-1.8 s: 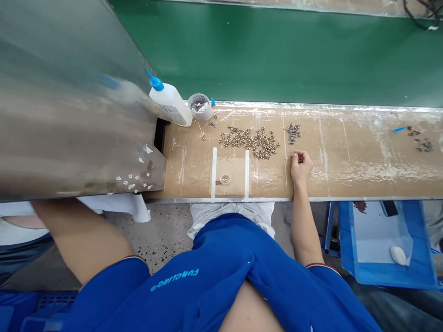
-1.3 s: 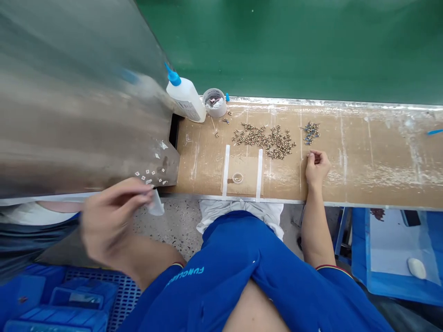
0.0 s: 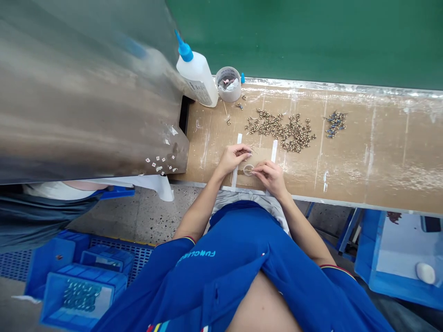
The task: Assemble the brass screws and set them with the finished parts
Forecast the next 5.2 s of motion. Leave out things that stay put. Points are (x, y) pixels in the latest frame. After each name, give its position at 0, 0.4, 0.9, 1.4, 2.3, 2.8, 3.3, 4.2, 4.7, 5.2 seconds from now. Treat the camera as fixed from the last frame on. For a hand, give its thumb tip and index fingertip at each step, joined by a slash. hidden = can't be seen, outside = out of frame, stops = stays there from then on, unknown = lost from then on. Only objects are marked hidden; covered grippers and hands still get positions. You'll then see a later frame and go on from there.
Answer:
thin glue applicator stick: hidden (251, 167) (259, 161) (261, 154) (258, 154) (251, 166) hidden hidden hidden hidden
small blue-grey stem part: (251, 153) (252, 153) (253, 156) (254, 156) (253, 155) (253, 156) (253, 155) (258, 150) (260, 152) (260, 157)
small brass screw: hidden hidden hidden hidden hidden hidden hidden (266, 144) (263, 151) (264, 157)
left hand: (252, 156)/(251, 154) (252, 155)/(252, 154) (254, 157)/(255, 157) (254, 158)/(256, 158) (254, 157)/(256, 157) (253, 157)/(254, 157) (253, 157)/(253, 157) (258, 152)/(258, 153) (261, 154)/(261, 156) (260, 157)/(258, 163)
right hand: (251, 171)/(250, 173) (250, 165)/(247, 169) (265, 155)/(262, 159) (267, 150)/(263, 152) (264, 153)/(261, 153) (256, 168)/(252, 165) (276, 139)/(273, 140) (264, 146)/(265, 145) (260, 153)/(263, 153) (261, 158)/(266, 161)

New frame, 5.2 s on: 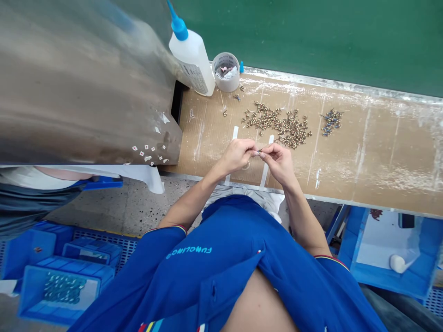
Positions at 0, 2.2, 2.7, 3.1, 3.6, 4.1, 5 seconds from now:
small blue-grey stem part: (256, 152) (337, 136) stops
small brass screw: (260, 152) (340, 135) stops
small blue-grey stem part: hidden hidden hidden (74, 201) (245, 147) (254, 141) (253, 145)
right hand: (257, 153)/(261, 156) (342, 146)/(344, 144) (342, 146)/(343, 144) (341, 146)/(341, 145) (317, 145)/(315, 146) (239, 160)/(240, 162) (254, 155)/(253, 157)

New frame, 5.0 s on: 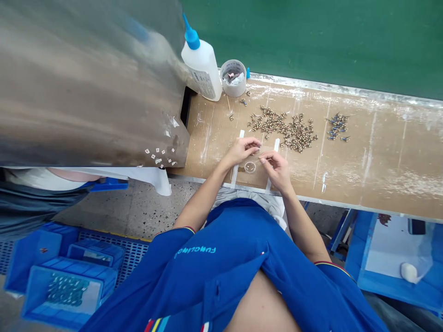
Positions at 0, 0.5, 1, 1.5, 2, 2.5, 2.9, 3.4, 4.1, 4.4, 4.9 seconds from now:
thin glue applicator stick: (258, 160) (265, 146) (264, 146) (262, 155) (253, 164) hidden hidden hidden hidden hidden hidden
small brass screw: hidden hidden hidden hidden hidden (266, 137) (264, 142) (262, 142) (262, 146) stops
right hand: (260, 158)/(259, 160) (272, 142)/(269, 145) (268, 144)/(266, 147) (267, 154)/(265, 155) (253, 160)/(252, 153) (265, 140)/(265, 142) (262, 142)/(264, 144) (261, 143)/(262, 146) (259, 148)/(263, 151) stops

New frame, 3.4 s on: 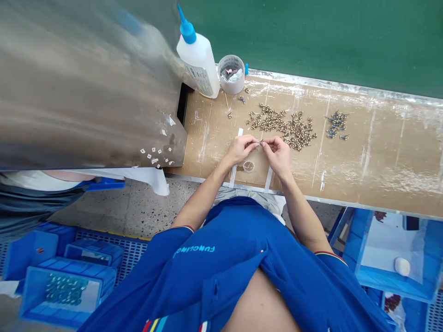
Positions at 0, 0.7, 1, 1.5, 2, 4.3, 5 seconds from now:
small blue-grey stem part: (259, 143) (258, 146) (259, 146) (258, 148) (258, 150) (341, 139) (341, 139)
small brass screw: (262, 141) (261, 145) (261, 145) (261, 147) (261, 150) (344, 138) (344, 138)
small blue-grey stem part: hidden hidden hidden hidden hidden (106, 220) (258, 143)
left hand: (259, 144)/(258, 147) (258, 147)/(256, 151) (258, 146)/(257, 151) (257, 149)/(257, 152) (257, 151)/(256, 156) (113, 201)/(126, 188) (260, 145)/(256, 142)
right hand: (260, 141)/(262, 144) (258, 147)/(262, 150) (259, 146)/(263, 149) (259, 148)/(262, 151) (256, 151)/(262, 154) (348, 146)/(349, 144) (254, 162)/(252, 159)

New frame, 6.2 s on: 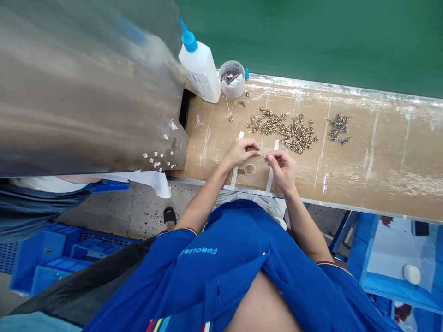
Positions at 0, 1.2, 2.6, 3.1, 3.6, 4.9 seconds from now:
small brass screw: hidden hidden hidden (268, 133) (267, 145) (265, 151)
right hand: (267, 156)/(264, 158) (267, 146)/(264, 150) (271, 133)/(270, 139) (268, 133)/(267, 136) (267, 145)/(264, 144) (264, 149)/(264, 154)

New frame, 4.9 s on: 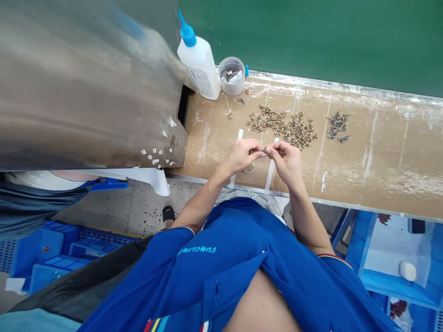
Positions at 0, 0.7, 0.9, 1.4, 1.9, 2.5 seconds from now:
small brass screw: (265, 148) (264, 154) (265, 154) (268, 148) (267, 155) (268, 158)
right hand: (264, 146)/(264, 151) (267, 154)/(262, 158) (266, 155)/(263, 158) (268, 148)/(268, 149) (264, 155)/(269, 161) (263, 158)/(270, 164)

